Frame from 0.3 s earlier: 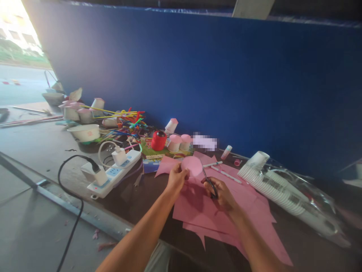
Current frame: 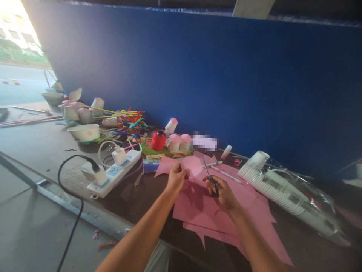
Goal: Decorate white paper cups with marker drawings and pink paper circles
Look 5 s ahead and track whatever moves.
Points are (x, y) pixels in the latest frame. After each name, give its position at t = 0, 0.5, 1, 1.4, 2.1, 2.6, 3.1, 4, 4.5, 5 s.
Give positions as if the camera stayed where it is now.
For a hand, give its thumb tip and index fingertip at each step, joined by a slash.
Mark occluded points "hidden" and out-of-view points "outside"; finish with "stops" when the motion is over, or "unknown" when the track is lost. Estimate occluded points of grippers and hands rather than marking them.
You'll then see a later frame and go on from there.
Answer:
pink paper circle: (192, 165) (191, 164) (188, 162) (192, 163) (194, 164) (193, 164) (190, 164) (195, 164) (199, 167) (203, 173)
black-handled scissors: (209, 177) (214, 174) (213, 175) (207, 177) (208, 178) (207, 178) (208, 179) (213, 177) stops
left hand: (190, 169)/(188, 166) (189, 168)/(187, 164) (190, 167)/(187, 168) (194, 169)/(191, 170) (196, 171)/(192, 170) (195, 171)/(192, 170) (190, 169)/(187, 172) (193, 170)/(190, 170) (195, 169)/(192, 165) (198, 170)/(194, 166)
right hand: (205, 180)/(204, 183) (207, 179)/(212, 173) (207, 179)/(207, 173) (204, 184)/(201, 175) (203, 182)/(201, 177) (203, 182)/(202, 179) (204, 184)/(203, 181) (214, 182)/(220, 169) (215, 178)/(218, 172) (216, 173)/(214, 168)

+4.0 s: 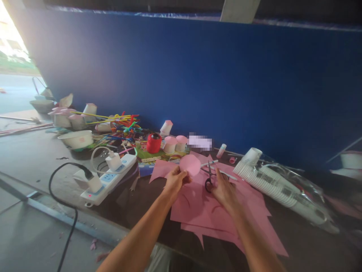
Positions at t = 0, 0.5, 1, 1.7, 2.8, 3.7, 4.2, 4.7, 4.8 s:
pink paper circle: (190, 165) (194, 167) (199, 173) (202, 175) (198, 185) (192, 172) (185, 165) stops
black-handled scissors: (210, 176) (211, 178) (212, 176) (212, 176) (212, 176) (211, 176) (216, 176) (216, 170) (214, 171)
left hand: (189, 171)/(186, 171) (191, 169)/(188, 166) (194, 171)/(189, 167) (194, 169)/(191, 164) (193, 179)/(195, 170) (187, 168)/(185, 170) (181, 163)/(179, 168) (186, 166)/(180, 168) (186, 166)/(181, 168)
right hand: (210, 181)/(216, 168) (211, 178)/(214, 171) (212, 172)/(209, 168) (209, 174)/(210, 164) (219, 172)/(218, 167) (212, 183)/(215, 175) (214, 176)/(212, 175) (220, 173)/(213, 172) (219, 174)/(211, 173)

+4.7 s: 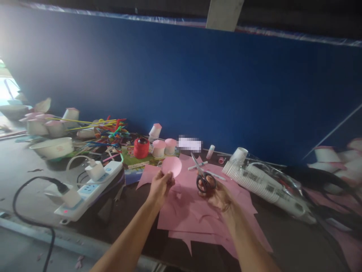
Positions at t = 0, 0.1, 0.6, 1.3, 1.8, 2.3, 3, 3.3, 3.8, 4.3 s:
black-handled scissors: (201, 174) (200, 175) (192, 182) (185, 187) stops
right hand: (207, 177)/(200, 176) (206, 178)/(198, 176) (192, 185)/(188, 183) (186, 194)/(184, 192) (182, 197)/(181, 194) (181, 197)/(179, 192) (181, 196)/(180, 193) (181, 196)/(179, 192) stops

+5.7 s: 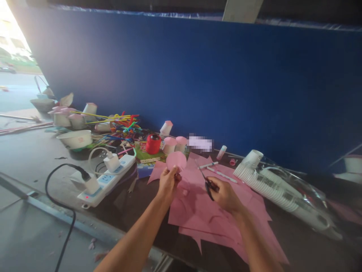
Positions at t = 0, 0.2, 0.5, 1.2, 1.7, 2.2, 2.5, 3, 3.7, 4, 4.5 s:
pink paper circle: (176, 162) (178, 162) (183, 164) stops
black-handled scissors: (206, 180) (206, 179) (206, 180) (208, 175) (202, 184) (203, 187) (201, 188) stops
left hand: (180, 165)/(175, 169) (181, 166)/(176, 169) (184, 168)/(181, 172) (185, 170)/(183, 174) (181, 168)/(179, 173) (183, 168)/(180, 173) stops
right hand: (205, 187)/(203, 181) (208, 185)/(206, 178) (208, 187)/(208, 177) (209, 182)/(207, 174) (207, 188)/(199, 187) (206, 191)/(198, 189) (203, 191)/(197, 189) (200, 192)/(194, 189) stops

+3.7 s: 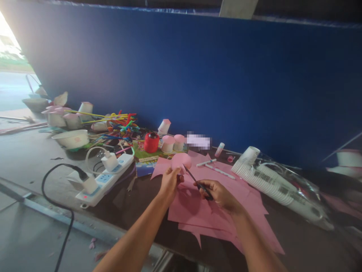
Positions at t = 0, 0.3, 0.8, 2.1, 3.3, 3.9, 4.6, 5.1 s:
pink paper circle: (181, 162) (181, 162) (182, 162) (183, 164) (195, 171) (198, 173) (196, 172) (192, 171)
black-handled scissors: (198, 184) (198, 183) (198, 184) (205, 181) stops
left hand: (182, 167)/(180, 169) (182, 167)/(181, 169) (182, 167)/(181, 169) (182, 167)/(177, 161) (188, 172)/(187, 165) (195, 173)/(191, 170) (197, 176)/(192, 176) (194, 174)/(189, 176)
right hand: (199, 190)/(194, 187) (198, 189)/(193, 186) (198, 189)/(193, 187) (207, 187)/(206, 178) (203, 165)/(200, 169) (203, 170)/(201, 163) (204, 171)/(201, 165) (198, 172)/(198, 166)

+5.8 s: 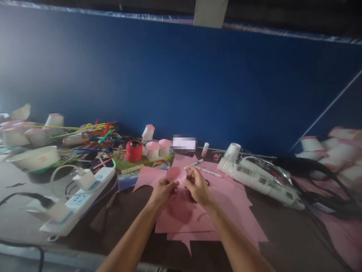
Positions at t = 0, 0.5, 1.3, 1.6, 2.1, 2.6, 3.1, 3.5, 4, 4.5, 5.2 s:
pink paper circle: (176, 175) (173, 176) (171, 176) (171, 176) (171, 175) (178, 177) (177, 185) (178, 190) stops
pink and white glue stick: (205, 150) (205, 150) (202, 150) (204, 148) (196, 170) (207, 170) (196, 177) (190, 181) (189, 182) (190, 181) (198, 175)
right hand: (185, 180)/(186, 168) (201, 157)/(203, 155) (200, 152)/(202, 152) (203, 151)/(204, 151) (201, 173)/(202, 168) (213, 166)/(211, 171) (198, 174)/(197, 175) (190, 180)/(190, 181) (188, 183)/(188, 181) (190, 181)/(189, 180) (203, 171)/(201, 173)

